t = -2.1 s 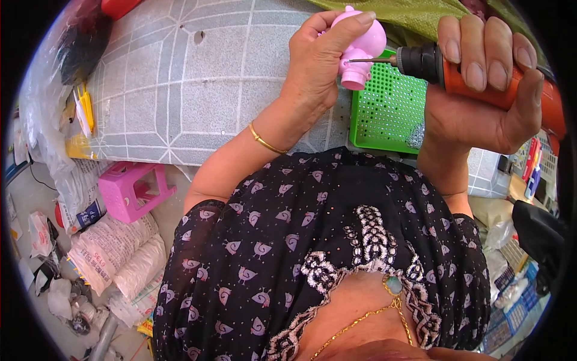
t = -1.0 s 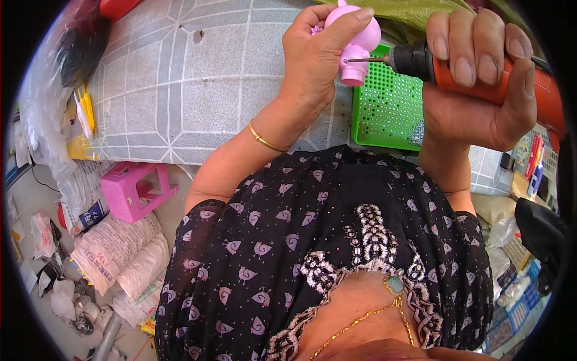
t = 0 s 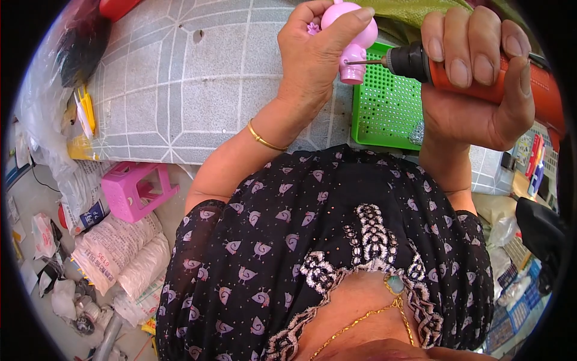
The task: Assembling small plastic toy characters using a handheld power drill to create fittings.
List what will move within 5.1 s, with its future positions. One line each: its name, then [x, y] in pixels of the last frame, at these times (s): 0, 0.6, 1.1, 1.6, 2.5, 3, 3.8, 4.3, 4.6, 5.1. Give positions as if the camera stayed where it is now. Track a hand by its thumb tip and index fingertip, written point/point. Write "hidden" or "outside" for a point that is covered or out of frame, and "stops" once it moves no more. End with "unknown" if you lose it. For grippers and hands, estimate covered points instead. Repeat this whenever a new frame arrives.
pink plastic toy figure: [351, 40] [351, 41] [346, 40] [348, 42] [342, 35] [74, 197] hidden hidden hidden hidden
orange electric screwdriver: [474, 77] [473, 76] [468, 83] [470, 85] [491, 48] [520, 64] hidden hidden hidden hidden
left hand: [363, 11]/[349, 5] [364, 13]/[350, 5] [355, 8]/[340, 2] [358, 11]/[345, 6] outside [45, 182]/[48, 117] [176, 151]/[177, 143] [146, 162]/[141, 164] [143, 169]/[133, 168] [182, 26]/outside
right hand: [528, 80]/[516, 53] [527, 86]/[518, 69] [515, 78]/[508, 66] [513, 52]/[497, 52] unknown

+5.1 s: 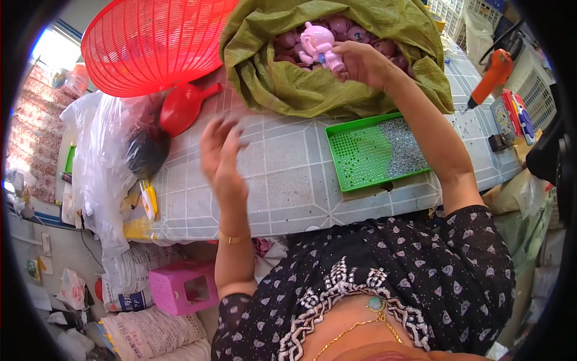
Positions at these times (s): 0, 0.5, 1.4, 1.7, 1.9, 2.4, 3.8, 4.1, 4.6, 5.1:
pink plastic toy figure: [320, 45] [297, 58] [309, 54] [316, 52] [315, 49] [316, 51] [327, 44] [313, 42] [311, 45] [267, 52]
left hand: [229, 134]/[220, 118] [269, 39]/[287, 36] [263, 39]/[294, 27] [273, 36]/[303, 27] [276, 37]/[303, 27] [279, 42]/[298, 30] [299, 43]/[311, 30] [284, 42]/[290, 25] [286, 43]/[292, 28] [233, 50]/[258, 26]
right hand: [335, 46]/[323, 54] [324, 61]/[302, 74] [320, 76]/[310, 75] [330, 71]/[318, 71] [329, 69]/[316, 69] [329, 71]/[316, 69] [346, 58]/[321, 65] [344, 56]/[304, 67] [338, 61]/[316, 77] [435, 92]/[434, 77]

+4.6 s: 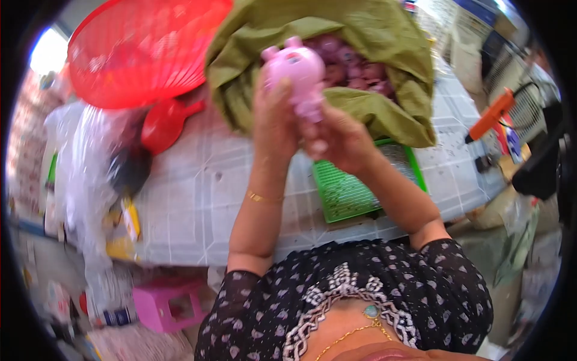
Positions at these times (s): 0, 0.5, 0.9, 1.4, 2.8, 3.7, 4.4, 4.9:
orange electric screwdriver: [490, 115] [490, 115] [432, 109] [400, 137] [368, 146] [326, 165] stops
pink plastic toy figure: [298, 79] [252, 83] [274, 97] [270, 158] [288, 164] stops
left hand: [273, 78]/[279, 57] [217, 83]/[243, 53] [240, 88]/[288, 81] [243, 135]/[284, 129] [275, 143]/[289, 136] [272, 141]/[283, 138] stops
right hand: [327, 97]/[302, 114] [423, 130]/[423, 114] [436, 97]/[436, 89] [425, 129]/[407, 113] [370, 112]/[367, 114] [321, 146]/[331, 149] [322, 152]/[333, 152] [322, 152]/[333, 147]

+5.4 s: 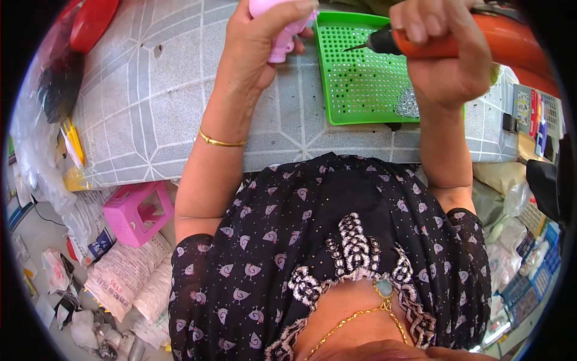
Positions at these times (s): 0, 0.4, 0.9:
orange electric screwdriver: [462, 40] [527, 77] [508, 32]
pink plastic toy figure: [280, 22] [314, 37] [318, 35]
left hand: [298, 3]/outside [355, 58]/[326, 17] [353, 56]/[333, 22]

